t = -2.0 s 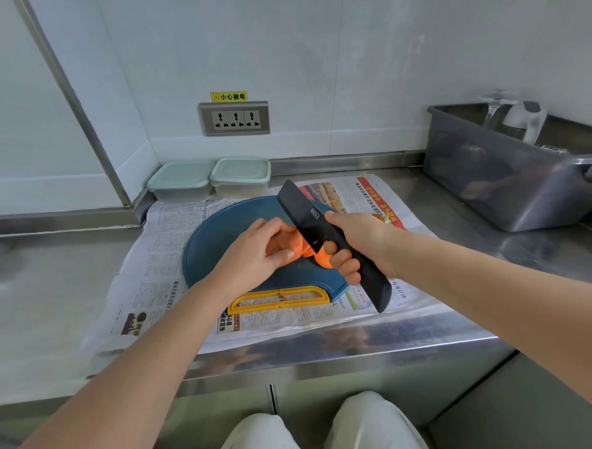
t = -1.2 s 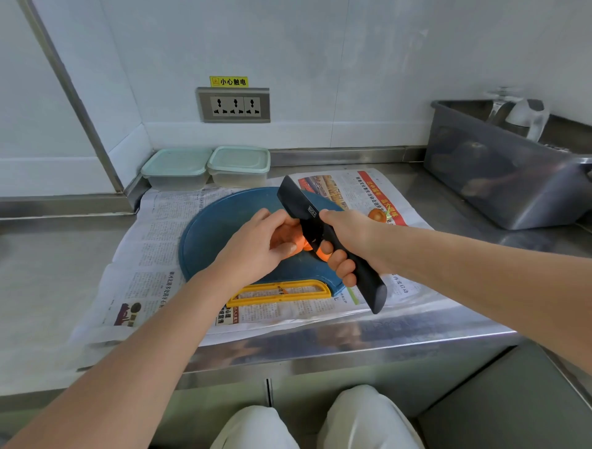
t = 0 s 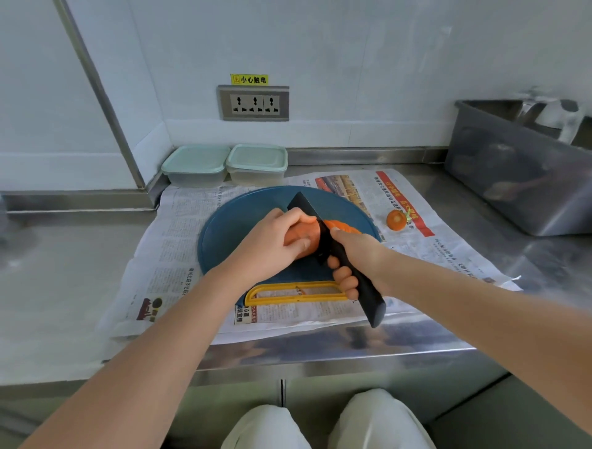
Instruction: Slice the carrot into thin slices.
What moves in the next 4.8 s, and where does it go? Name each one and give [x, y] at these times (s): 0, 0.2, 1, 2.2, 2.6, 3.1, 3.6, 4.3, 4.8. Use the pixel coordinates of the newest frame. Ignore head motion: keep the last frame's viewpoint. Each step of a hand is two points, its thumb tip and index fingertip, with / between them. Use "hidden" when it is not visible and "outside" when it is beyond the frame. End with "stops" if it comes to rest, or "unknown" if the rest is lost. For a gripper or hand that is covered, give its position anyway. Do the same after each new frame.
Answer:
black kitchen knife: [330, 244] [344, 227] [351, 225] [344, 232] [336, 229] [321, 246] [321, 246] [347, 228] [346, 229]
right hand: [329, 228]/[335, 263] [344, 211]/[353, 243] [349, 207]/[360, 241] [341, 215]/[351, 247] [334, 215]/[342, 242] [319, 229]/[323, 260] [318, 228]/[321, 264] [343, 207]/[352, 241] [342, 211]/[354, 245]

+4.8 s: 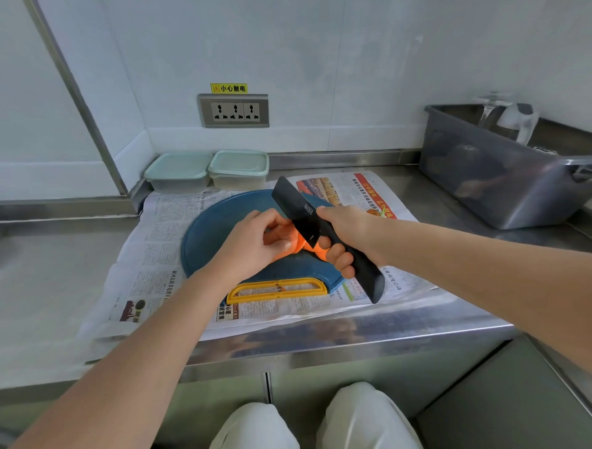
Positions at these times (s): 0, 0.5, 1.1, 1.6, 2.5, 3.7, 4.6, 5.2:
black kitchen knife: [319, 227] [312, 227] [300, 247] [311, 227] [316, 225] [299, 235] [312, 224] [314, 226]
right hand: [316, 211]/[326, 241] [308, 211]/[317, 239] [297, 233]/[299, 264] [309, 209]/[314, 241] [314, 209]/[324, 241] [296, 225]/[302, 252] [310, 206]/[317, 237] [312, 208]/[320, 239]

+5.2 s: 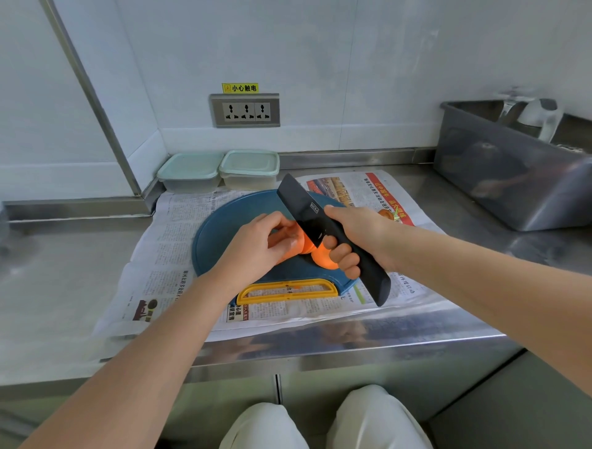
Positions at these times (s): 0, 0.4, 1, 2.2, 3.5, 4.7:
black kitchen knife: [326, 227] [323, 227] [318, 228] [310, 242] [318, 228] [301, 246]
right hand: [323, 208]/[331, 241] [321, 210]/[330, 244] [316, 212]/[325, 243] [308, 226]/[312, 257] [316, 213]/[327, 239] [295, 232]/[300, 266]

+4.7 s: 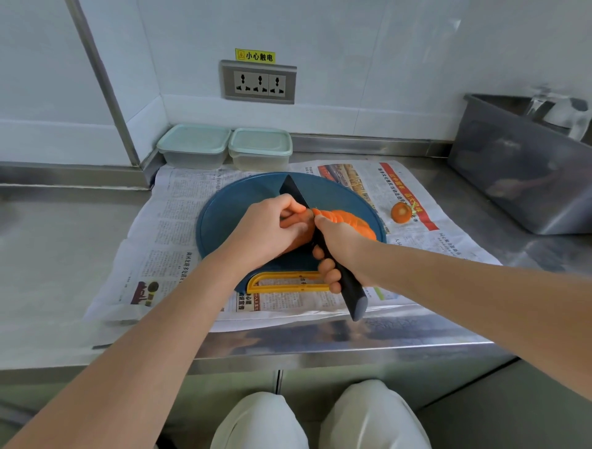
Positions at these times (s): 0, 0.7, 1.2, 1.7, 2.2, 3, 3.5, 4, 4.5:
black kitchen knife: [319, 234] [348, 216] [350, 217] [351, 217] [329, 242] [344, 210] [344, 219] [337, 219] [325, 225]
left hand: [307, 221]/[306, 208] [302, 240]/[304, 211] [303, 239]/[303, 211] [304, 241]/[299, 215] [308, 242]/[304, 217] [303, 238]/[292, 214] [305, 238]/[293, 215] [305, 239]/[295, 218] [310, 234]/[295, 218]
right hand: [313, 219]/[318, 256] [346, 197]/[357, 233] [348, 200]/[360, 236] [346, 199]/[359, 233] [326, 222]/[335, 258] [344, 190]/[350, 225] [342, 199]/[352, 237] [334, 201]/[343, 234] [324, 208]/[330, 240]

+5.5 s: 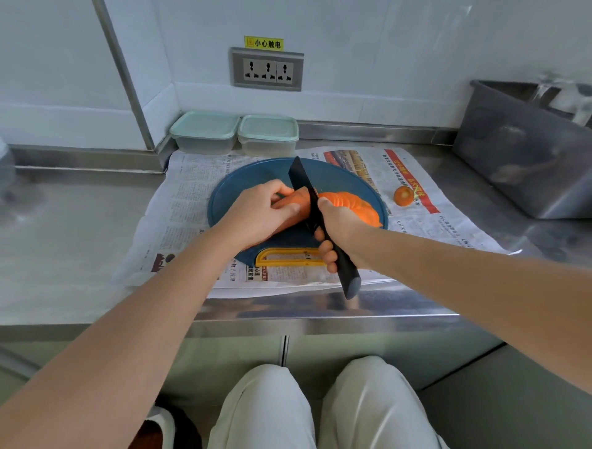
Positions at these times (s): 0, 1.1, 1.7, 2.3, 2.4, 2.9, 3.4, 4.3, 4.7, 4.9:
black kitchen knife: [317, 214] [345, 199] [342, 197] [327, 204] [324, 205] [317, 216] [340, 194] [332, 197] [324, 200] [320, 202]
left hand: [298, 201]/[295, 189] [302, 217]/[298, 193] [303, 218]/[298, 193] [305, 214]/[301, 193] [304, 213]/[300, 192] [295, 209]/[296, 190] [306, 214]/[297, 195] [302, 215]/[297, 195] [307, 211]/[297, 198] [308, 208]/[297, 197]
right hand: [317, 202]/[317, 238] [344, 182]/[352, 217] [338, 180]/[348, 207] [325, 191]/[331, 218] [323, 192]/[327, 218] [317, 202]/[317, 235] [341, 174]/[345, 208] [330, 180]/[338, 211] [324, 183]/[330, 215] [320, 185]/[323, 220]

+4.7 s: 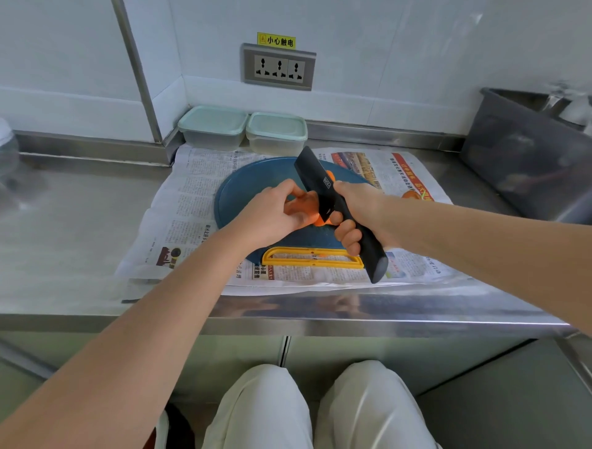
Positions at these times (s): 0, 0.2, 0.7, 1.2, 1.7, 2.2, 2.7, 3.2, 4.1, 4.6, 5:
black kitchen knife: [333, 200] [329, 202] [325, 206] [320, 214] [339, 200] [351, 205] [351, 204] [346, 204] [336, 204] [325, 218] [344, 198]
right hand: [334, 183]/[340, 216] [330, 185]/[332, 221] [327, 190]/[327, 223] [319, 199]/[317, 232] [342, 183]/[339, 217] [353, 187]/[357, 223] [354, 187]/[358, 223] [350, 188]/[351, 224] [337, 193]/[339, 227] [326, 202]/[326, 236] [345, 179]/[347, 212]

